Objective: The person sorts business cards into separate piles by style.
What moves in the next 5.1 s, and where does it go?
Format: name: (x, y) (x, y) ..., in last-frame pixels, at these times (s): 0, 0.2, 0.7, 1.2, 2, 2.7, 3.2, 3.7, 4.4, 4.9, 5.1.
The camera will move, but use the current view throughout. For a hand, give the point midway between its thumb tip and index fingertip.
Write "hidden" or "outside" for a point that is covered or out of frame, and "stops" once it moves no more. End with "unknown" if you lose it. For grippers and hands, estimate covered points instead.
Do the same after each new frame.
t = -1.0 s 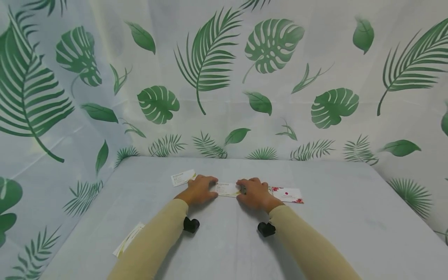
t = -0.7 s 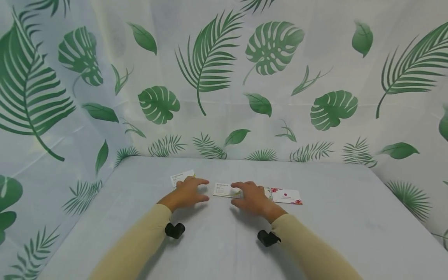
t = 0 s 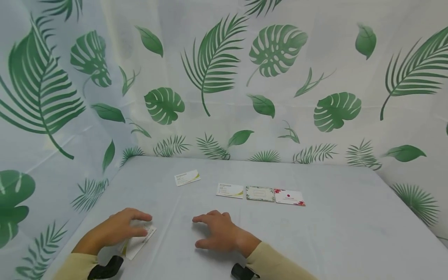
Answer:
white business card with yellow swoosh: (139, 242) (139, 240) (168, 227) (185, 220) (199, 220) (204, 216) (225, 189) stops
left hand: (160, 224) (152, 233) (179, 228) (194, 225) (198, 218) (203, 216) (225, 189) (229, 188) (227, 189) (200, 184) (198, 188)
right hand: (202, 230) (203, 231) (195, 240) (192, 242) (217, 221) (224, 214) (243, 191) (246, 189) (246, 190) (234, 193) (230, 195)

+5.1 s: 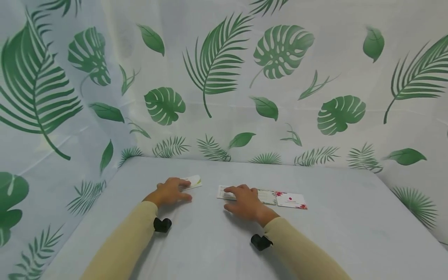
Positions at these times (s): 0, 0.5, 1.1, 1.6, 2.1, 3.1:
white business card with yellow swoosh: (190, 183) (196, 201) (206, 215) (207, 213) (209, 210) (232, 190)
left hand: (199, 191) (203, 210) (213, 222) (206, 213) (209, 208) (232, 188)
right hand: (232, 198) (226, 205) (224, 212) (224, 211) (227, 207) (249, 190)

